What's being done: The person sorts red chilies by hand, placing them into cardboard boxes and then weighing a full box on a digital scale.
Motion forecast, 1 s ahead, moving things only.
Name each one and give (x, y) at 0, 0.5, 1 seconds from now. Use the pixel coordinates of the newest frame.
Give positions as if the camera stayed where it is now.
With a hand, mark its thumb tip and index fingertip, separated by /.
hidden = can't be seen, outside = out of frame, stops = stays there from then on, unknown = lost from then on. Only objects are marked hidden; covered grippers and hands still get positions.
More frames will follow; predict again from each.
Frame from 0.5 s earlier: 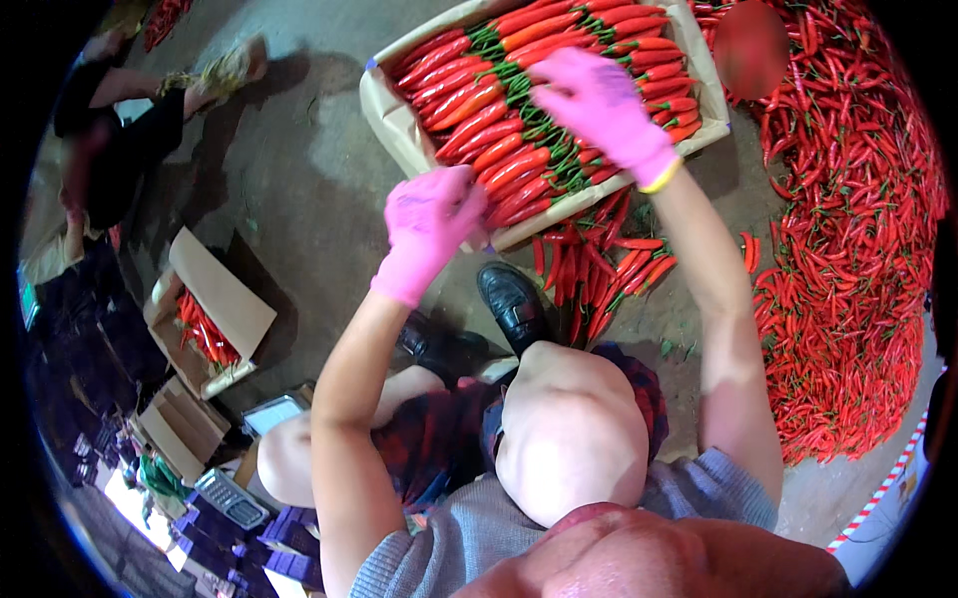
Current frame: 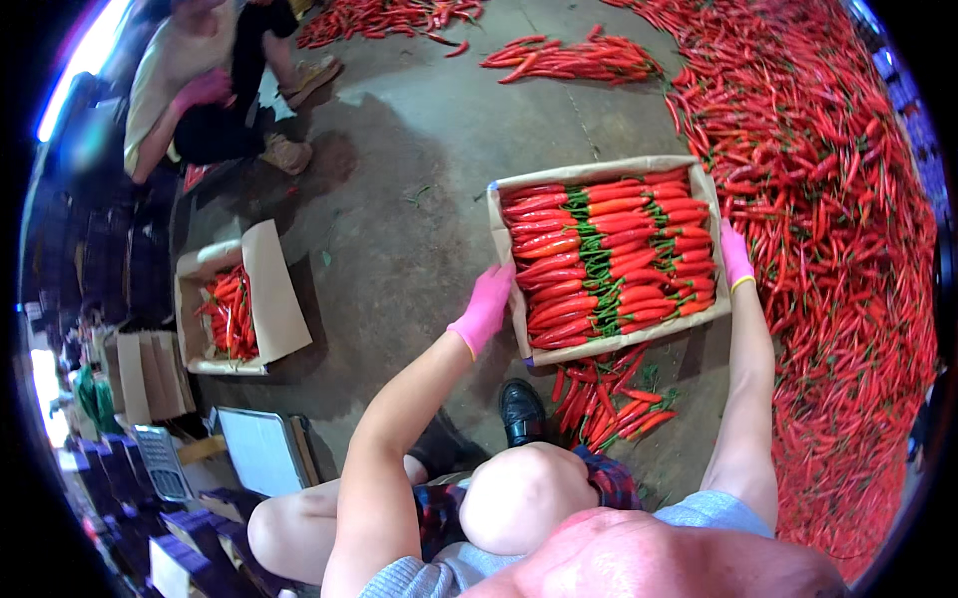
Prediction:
paper-lined box of neatly packed red chilies: (609, 259) (602, 269) (318, 381)
left hand: (511, 263)/(516, 269) (506, 251)/(513, 263) (264, 452)/(269, 441)
right hand: (720, 217)/(714, 228) (752, 244)/(745, 243) (595, 155)/(557, 134)

